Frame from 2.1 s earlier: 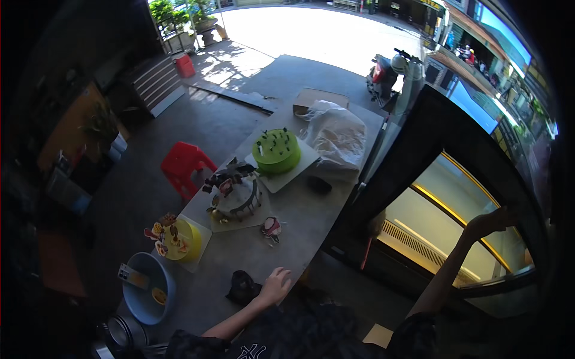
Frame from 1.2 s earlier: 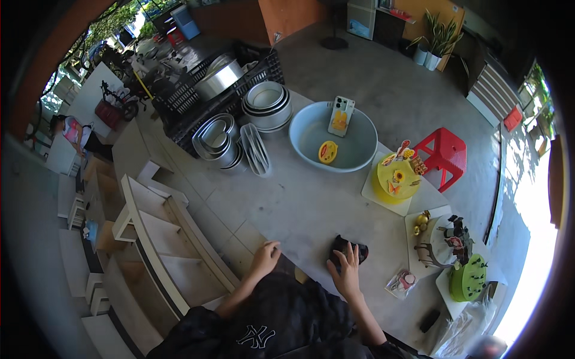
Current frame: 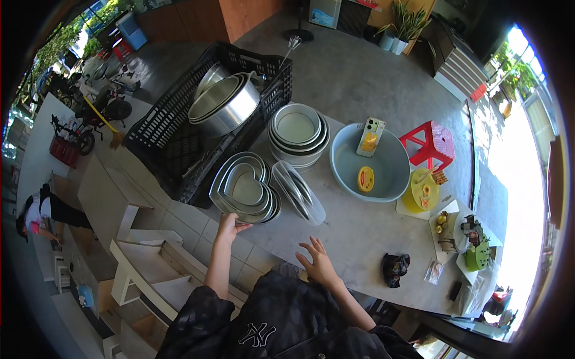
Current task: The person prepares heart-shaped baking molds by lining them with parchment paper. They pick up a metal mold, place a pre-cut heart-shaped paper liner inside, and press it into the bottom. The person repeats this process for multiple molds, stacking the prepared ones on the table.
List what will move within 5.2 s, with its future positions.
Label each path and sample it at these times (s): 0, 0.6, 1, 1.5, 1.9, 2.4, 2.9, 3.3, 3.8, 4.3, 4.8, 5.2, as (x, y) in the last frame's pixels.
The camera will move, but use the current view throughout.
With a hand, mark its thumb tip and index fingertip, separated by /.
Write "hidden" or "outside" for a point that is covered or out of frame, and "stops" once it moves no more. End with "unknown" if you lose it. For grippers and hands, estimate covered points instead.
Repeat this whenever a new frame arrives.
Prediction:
small heart-shaped metal mold with round hole: (245, 187) (285, 223) (356, 233) (367, 235) (359, 234) (355, 231) (356, 236) (361, 243) (355, 249) (358, 250) (370, 252) (396, 246)
medium heart-shaped metal mold: (243, 188) (280, 225) (354, 236) (369, 236) (369, 221) stops
large heart-shaped metal mold: (241, 190) (279, 226) (353, 238) (368, 238) stops
left hand: (237, 215)/(242, 210) (261, 252)/(264, 244) (316, 252)/(318, 232) (347, 254)/(351, 250) (345, 253)/(342, 251) (337, 243)/(329, 242) (332, 216)/(343, 223) (336, 222)/(348, 230) (335, 218)/(353, 232) (332, 254)/(331, 247) (342, 243)/(349, 245) (336, 227)/(341, 233)
right hand: (298, 256)/(303, 244) (313, 245)/(313, 229) (361, 249)/(361, 234) (368, 244)/(362, 247) (366, 240)/(353, 241) (357, 242)/(346, 245) (357, 241)/(363, 228) (360, 248)/(365, 236) (362, 252)/(374, 236) (365, 257)/(369, 237) (379, 256)/(373, 248) (394, 255)/(385, 248)

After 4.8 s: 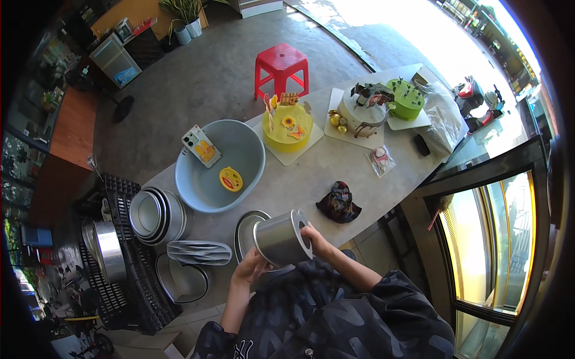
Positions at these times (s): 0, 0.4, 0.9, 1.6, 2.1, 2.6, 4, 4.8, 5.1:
small heart-shaped metal mold with round hole: (282, 239) (309, 198) (302, 207) (318, 218) (298, 228) (275, 214) (282, 188) stops
flat heart-shaped liner plate: hidden (243, 259) (245, 256) (248, 251) (272, 257) (269, 255) (273, 243) (304, 217) (287, 225)
left hand: (257, 253)/(267, 245) (242, 246)/(251, 245) (250, 246)/(258, 247) (253, 243)/(262, 243) (273, 236)/(278, 235) (256, 233)/(257, 242) (257, 238)/(260, 237) (264, 243)/(266, 236) (273, 237)/(273, 249)
right hand: (297, 229)/(289, 225) (320, 202)/(308, 203) (307, 220)/(309, 228) (319, 231)/(310, 235) (289, 237)/(290, 236) (301, 213)/(288, 205) (276, 233)/(282, 241) (310, 208)/(304, 220) (293, 213)/(293, 219)

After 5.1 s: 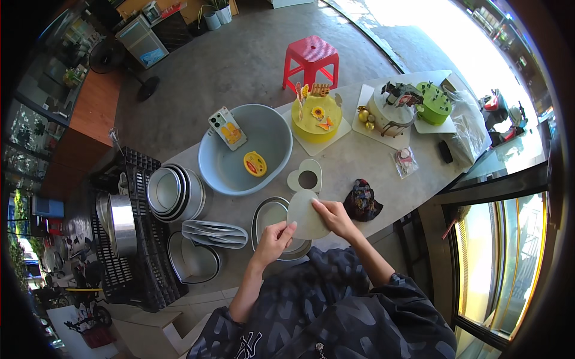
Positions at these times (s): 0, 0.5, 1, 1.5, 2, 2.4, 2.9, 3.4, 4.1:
flat heart-shaped liner plate: (308, 215) (292, 206) (314, 214) (335, 210) (320, 209) (295, 213) (295, 220) (310, 214) (344, 183)
dark patterned crumpled cloth: (362, 200) (362, 200) (362, 200) (362, 200) (362, 200) (360, 199) (411, 196) (423, 178) (423, 178)
left hand: (293, 225)/(291, 237) (280, 223)/(277, 239) (305, 236)/(302, 233) (315, 239)/(315, 254) (304, 227)/(305, 234) (281, 229)/(279, 237) (281, 233)/(280, 241) (297, 228)/(294, 236) (289, 232)/(295, 233)
right hand: (316, 203)/(314, 210) (328, 180)/(331, 172) (317, 215)/(323, 180) (371, 195)/(317, 178) (353, 192)/(310, 182) (355, 213)/(362, 195) (412, 191)/(424, 191) (349, 197)/(340, 205) (348, 190)/(350, 194)

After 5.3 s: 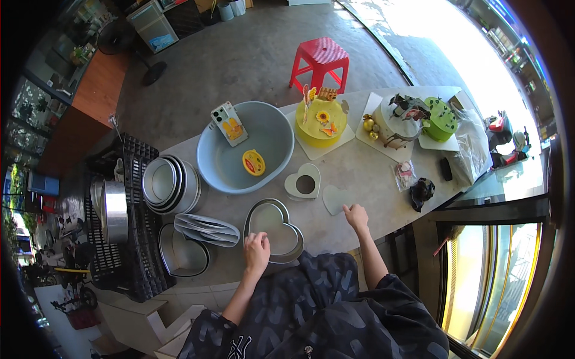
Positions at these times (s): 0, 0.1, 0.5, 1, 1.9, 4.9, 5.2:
medium heart-shaped metal mold: (274, 231) (274, 231) (274, 231) (268, 235) (226, 246) (138, 261) (217, 220)
left hand: (266, 239)/(265, 235) (259, 237)/(256, 231) (266, 241)/(261, 234) (290, 252)/(287, 248) (203, 263)/(212, 253) (162, 244)/(172, 231) (212, 239)/(198, 206)
right hand: (343, 205)/(349, 211) (338, 207)/(344, 212) (298, 227)/(305, 227) (296, 234)/(303, 234) (282, 212)/(271, 213) (301, 205)/(286, 207) (299, 208)/(284, 209)

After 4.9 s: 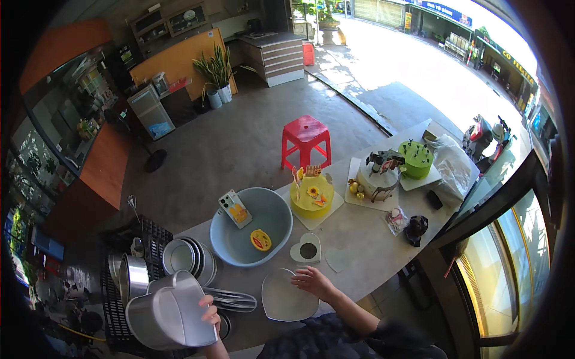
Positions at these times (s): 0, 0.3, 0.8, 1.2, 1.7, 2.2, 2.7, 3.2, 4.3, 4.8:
medium heart-shaped metal mold: (171, 314) (238, 282) (280, 291) (332, 274) (381, 232) (377, 246) stops
large heart-shaped metal mold: (289, 295) (289, 295) (289, 295) (289, 295) (289, 295) (289, 295) (289, 295) (289, 295) (311, 287) (302, 287)
left hand: (190, 305)/(199, 294) (235, 299)/(220, 275) (255, 302)/(235, 276) (240, 294)/(244, 282) (276, 310)/(274, 302) (285, 313)/(280, 305) (285, 318)/(281, 310) (292, 325)/(290, 316) (291, 306)/(279, 294) (289, 307)/(280, 297)
right hand: (308, 267)/(295, 271) (307, 270)/(294, 274) (299, 286)/(295, 268) (357, 267)/(349, 245) (390, 248)/(407, 232) (370, 264)/(384, 255) (367, 269)/(372, 260) (333, 283)/(340, 274) (341, 282)/(335, 278) (359, 262)/(371, 253)

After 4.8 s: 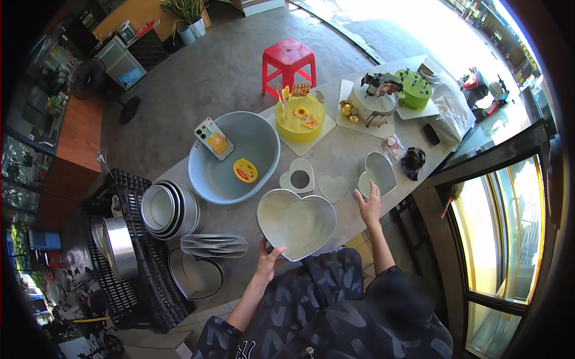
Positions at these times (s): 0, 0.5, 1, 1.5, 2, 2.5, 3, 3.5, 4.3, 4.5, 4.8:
medium heart-shaped metal mold: (376, 176) (370, 181) (296, 223) (306, 223) (316, 212) hidden hidden hidden hidden hidden hidden
large heart-shaped metal mold: (296, 223) (285, 221) (265, 215) (282, 221) (291, 213) (368, 192) (379, 182) stops
left hand: (283, 248)/(272, 236) (279, 247)/(267, 236) (292, 250)/(261, 235) (294, 253)/(256, 239) (302, 257)/(272, 236) (287, 249)/(273, 233) (280, 252)/(271, 238) (270, 258)/(265, 252) (235, 277)/(232, 278) (235, 279)/(234, 281) (226, 287)/(224, 289)
right hand: (355, 192)/(367, 183) (376, 182)/(373, 193) (320, 231)/(320, 247) (310, 219)/(300, 225) (317, 217)/(309, 224) (398, 209)/(391, 206) (397, 203)/(392, 202) (403, 204)/(402, 204) (261, 258)/(258, 255) (262, 269)/(262, 265) (256, 269)/(258, 267)

